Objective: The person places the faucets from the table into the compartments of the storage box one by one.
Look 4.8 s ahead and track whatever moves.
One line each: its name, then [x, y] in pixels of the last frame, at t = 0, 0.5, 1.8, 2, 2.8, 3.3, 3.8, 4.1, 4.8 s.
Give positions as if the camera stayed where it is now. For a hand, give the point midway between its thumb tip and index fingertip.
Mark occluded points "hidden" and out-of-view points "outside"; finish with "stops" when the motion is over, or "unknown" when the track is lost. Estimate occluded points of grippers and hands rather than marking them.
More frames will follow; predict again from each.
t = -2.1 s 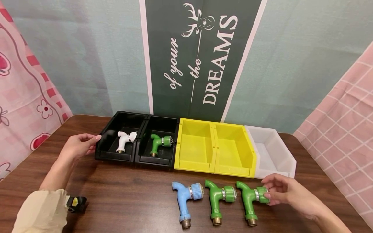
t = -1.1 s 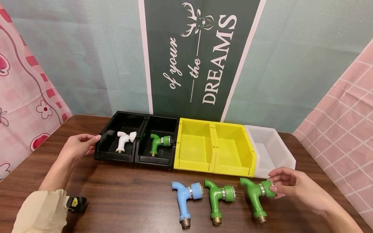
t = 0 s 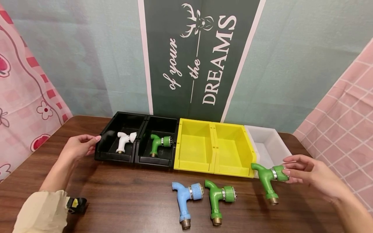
green faucet: [266, 176] [272, 167] [271, 155] [270, 152] [266, 149] [262, 149] [261, 150] [261, 148] [261, 152]
right hand: [292, 169] [299, 161] [298, 148] [296, 146] [289, 141] [281, 142] [275, 141] [272, 141] [276, 143]

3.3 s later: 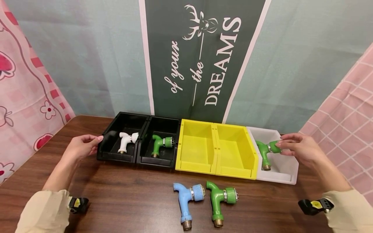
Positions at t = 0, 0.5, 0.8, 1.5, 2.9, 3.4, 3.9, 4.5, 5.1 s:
right hand: [283, 143] [277, 143] [274, 143] [278, 144] [274, 149] [265, 155] [256, 160] [247, 171] [240, 183]

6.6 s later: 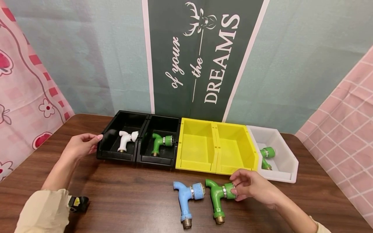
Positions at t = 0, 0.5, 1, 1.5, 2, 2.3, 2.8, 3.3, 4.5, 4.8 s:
green faucet: [217, 194] [218, 193] [220, 193] [224, 189] [229, 184] [233, 176] [237, 162] [237, 155] [232, 145] [232, 145]
right hand: [235, 188] [236, 186] [238, 184] [243, 178] [249, 172] [253, 165] [258, 153] [258, 146] [251, 134] [249, 134]

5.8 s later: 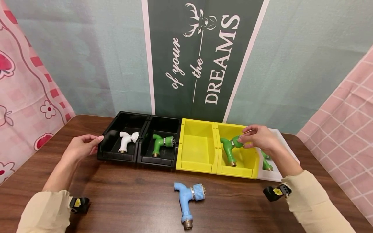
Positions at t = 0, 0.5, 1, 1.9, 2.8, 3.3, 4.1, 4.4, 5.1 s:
right hand: [245, 136] [244, 137] [241, 139] [240, 141] [245, 141] [246, 141] [245, 143] [245, 145] [238, 152]

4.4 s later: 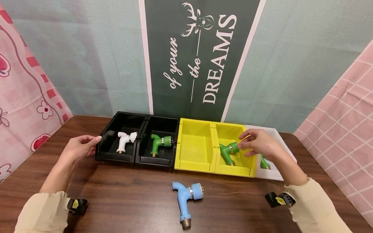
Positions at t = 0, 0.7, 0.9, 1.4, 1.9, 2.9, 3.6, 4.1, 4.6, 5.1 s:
right hand: [242, 144] [236, 151] [234, 153] [225, 161] [214, 170] [201, 187] [200, 190] [199, 188] [199, 184] [199, 181]

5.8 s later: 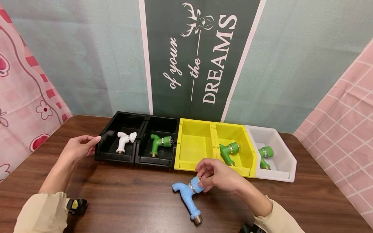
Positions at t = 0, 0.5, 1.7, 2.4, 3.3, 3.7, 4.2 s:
blue faucet: [186, 192] [187, 189] [191, 179] [194, 168] [197, 156] [195, 153] [194, 148]
right hand: [201, 180] [202, 177] [207, 168] [212, 158] [215, 148] [213, 145] [212, 139]

